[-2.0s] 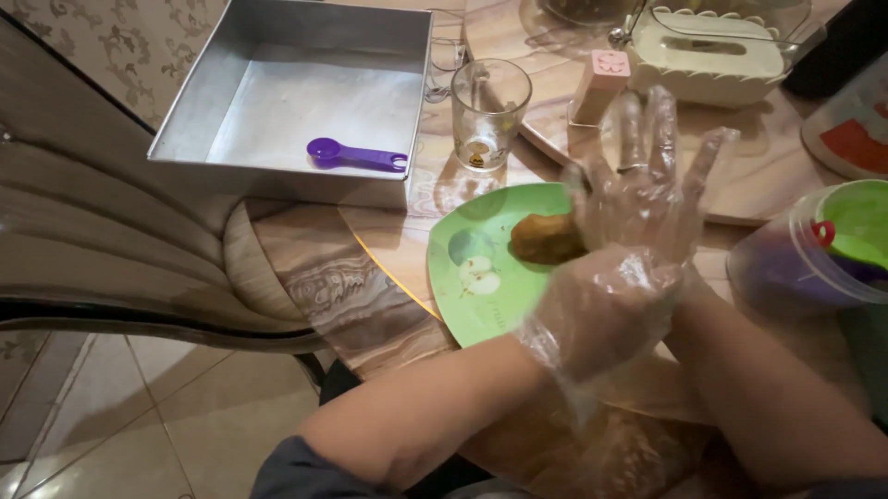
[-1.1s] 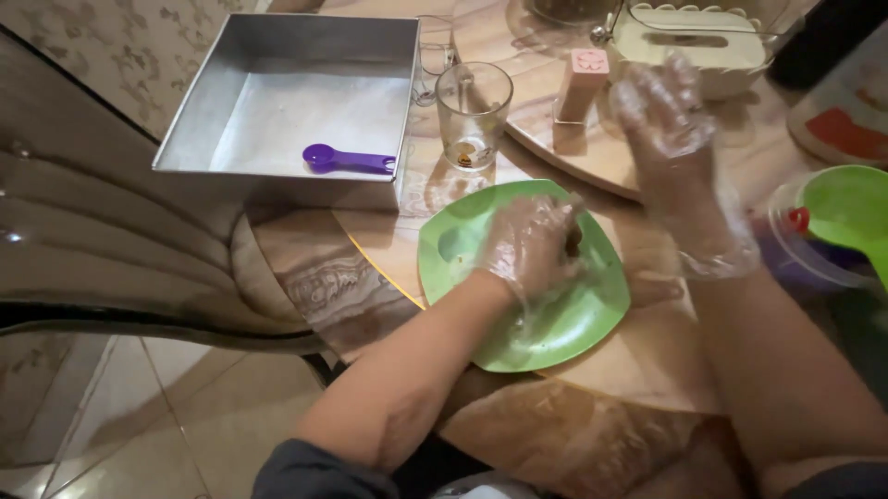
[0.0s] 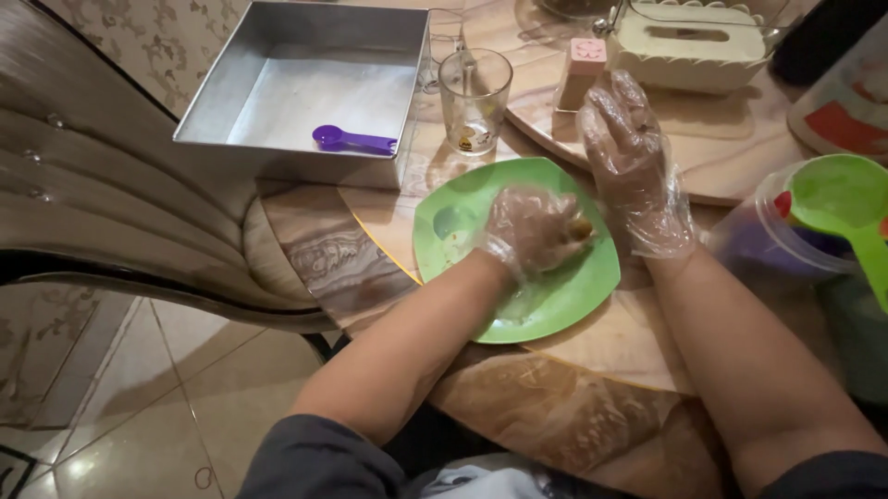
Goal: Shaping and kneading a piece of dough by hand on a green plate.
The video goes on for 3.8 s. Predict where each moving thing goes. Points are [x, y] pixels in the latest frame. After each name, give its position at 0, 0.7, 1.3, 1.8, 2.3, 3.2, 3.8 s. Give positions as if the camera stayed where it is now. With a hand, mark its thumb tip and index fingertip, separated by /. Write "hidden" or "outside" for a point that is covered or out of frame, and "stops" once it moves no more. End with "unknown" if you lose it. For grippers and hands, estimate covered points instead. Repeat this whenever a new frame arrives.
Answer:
brown lump of dough: [579, 229] [584, 224] [514, 184] [521, 209] [519, 194] [516, 168] [504, 181]
left hand: [564, 246]/[555, 228] [578, 207]/[587, 204] [497, 121]/[521, 150] [482, 160]/[545, 152] [506, 175]/[567, 181] [473, 150]/[522, 148] [493, 132]/[522, 146]
right hand: [597, 123]/[580, 113] [547, 165]/[546, 130] [549, 160]/[556, 101] [495, 208]/[501, 168] [527, 177]/[543, 193] [511, 220]/[507, 188] [519, 232]/[510, 195]

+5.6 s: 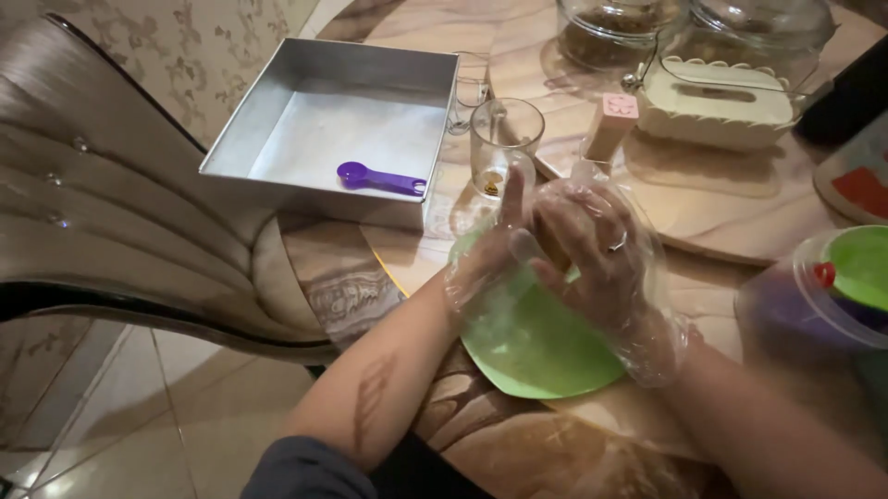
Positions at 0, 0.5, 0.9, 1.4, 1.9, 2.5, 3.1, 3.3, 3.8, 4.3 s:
brown lump of dough: [554, 247] [515, 233] hidden hidden hidden [531, 214] [523, 222] [519, 225] hidden hidden
left hand: [537, 187]/[590, 194] [455, 150]/[552, 154] [495, 160]/[574, 152] [463, 164]/[525, 154] [513, 164]/[570, 193] [508, 168]/[545, 181] [550, 185]/[557, 196] [521, 164]/[540, 202] [504, 154]/[568, 175] [535, 166]/[604, 207]
right hand: [524, 260]/[541, 199] [515, 249]/[528, 198] [493, 295]/[479, 281] [540, 267]/[560, 273] [571, 234]/[585, 247] [530, 262]/[519, 221] [528, 270]/[517, 224] [523, 272]/[513, 226] [545, 236]/[550, 189] [567, 225]/[574, 221]

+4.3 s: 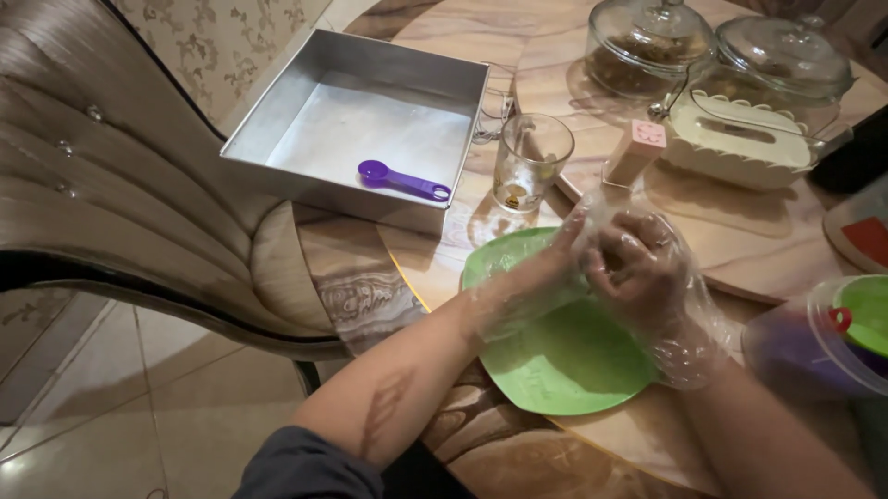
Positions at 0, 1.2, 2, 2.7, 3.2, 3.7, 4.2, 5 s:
brown lump of dough: hidden [570, 220] [549, 241] [534, 231] stops
left hand: [581, 183]/[637, 231] [555, 179]/[614, 208] [546, 176]/[561, 213] [519, 165]/[554, 203] stops
right hand: [591, 244]/[598, 241] [567, 275]/[569, 229] [594, 277]/[597, 216] [564, 282]/[560, 244] [565, 280]/[558, 245] stops

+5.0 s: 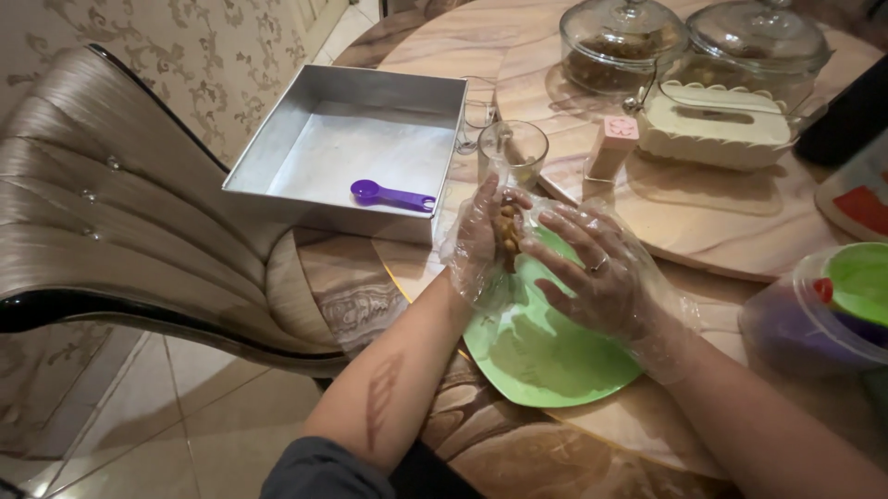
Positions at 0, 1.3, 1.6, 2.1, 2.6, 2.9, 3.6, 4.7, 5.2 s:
left hand: [488, 174]/[527, 208] [484, 172]/[522, 207] [489, 169]/[526, 205] [490, 171]/[527, 207] [498, 172]/[535, 197] [498, 161]/[533, 185] [495, 167]/[534, 191] [494, 173]/[543, 197] [490, 168]/[541, 195]

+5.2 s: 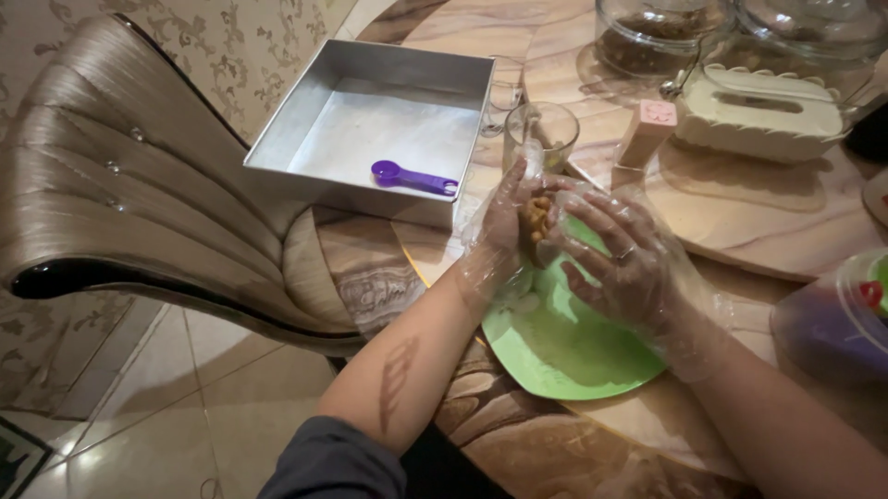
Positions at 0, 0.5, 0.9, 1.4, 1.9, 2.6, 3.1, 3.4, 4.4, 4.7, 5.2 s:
left hand: [520, 153]/[573, 184] [519, 161]/[567, 191] [516, 163]/[569, 194] [519, 160]/[566, 193] [520, 158]/[566, 188] [522, 157]/[559, 187] [510, 161]/[538, 203] [509, 157]/[524, 196] [523, 156]/[606, 178] [541, 151]/[617, 183] [553, 182]/[569, 200]
right hand: [559, 257]/[550, 237] [569, 258]/[556, 241] [567, 261]/[554, 241] [565, 264]/[553, 243] [566, 263]/[551, 242] [563, 263]/[549, 246] [567, 262]/[553, 247] [567, 260]/[553, 246] [564, 243]/[566, 204] [569, 232]/[567, 204] [573, 238]/[556, 217]

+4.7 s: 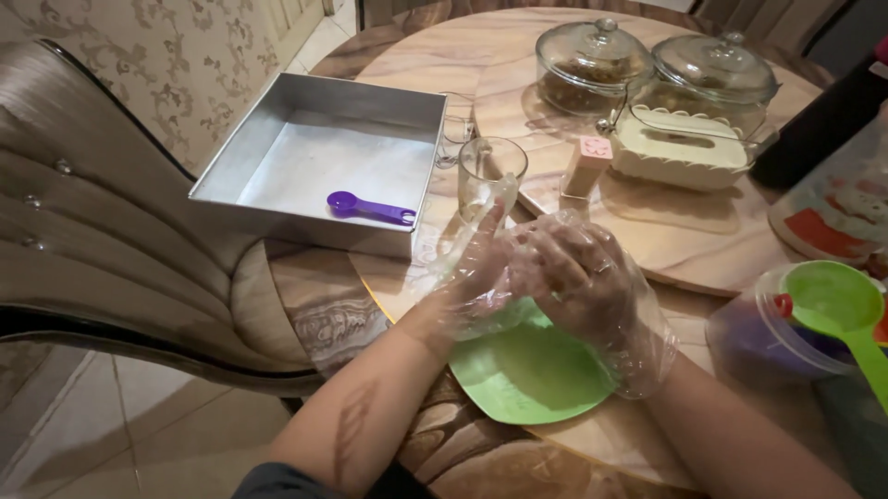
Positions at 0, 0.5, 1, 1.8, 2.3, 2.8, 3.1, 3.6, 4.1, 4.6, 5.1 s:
left hand: [498, 183]/[569, 212] [509, 211]/[524, 227] [441, 182]/[500, 205] [478, 205]/[521, 164] [474, 205]/[507, 171] [463, 211]/[511, 176] [448, 236]/[481, 180] [534, 281]/[501, 217] [544, 272]/[527, 246] [546, 287]/[581, 233] [569, 294]/[554, 187]
right hand: [528, 259]/[524, 232] [532, 264]/[515, 245] [513, 309]/[494, 286] [499, 314]/[500, 287] [491, 324]/[488, 292] [535, 355]/[547, 317] [462, 363]/[446, 362] [493, 321]/[486, 313] [500, 346]/[493, 354] [509, 374]/[513, 380] [503, 416]/[498, 430]

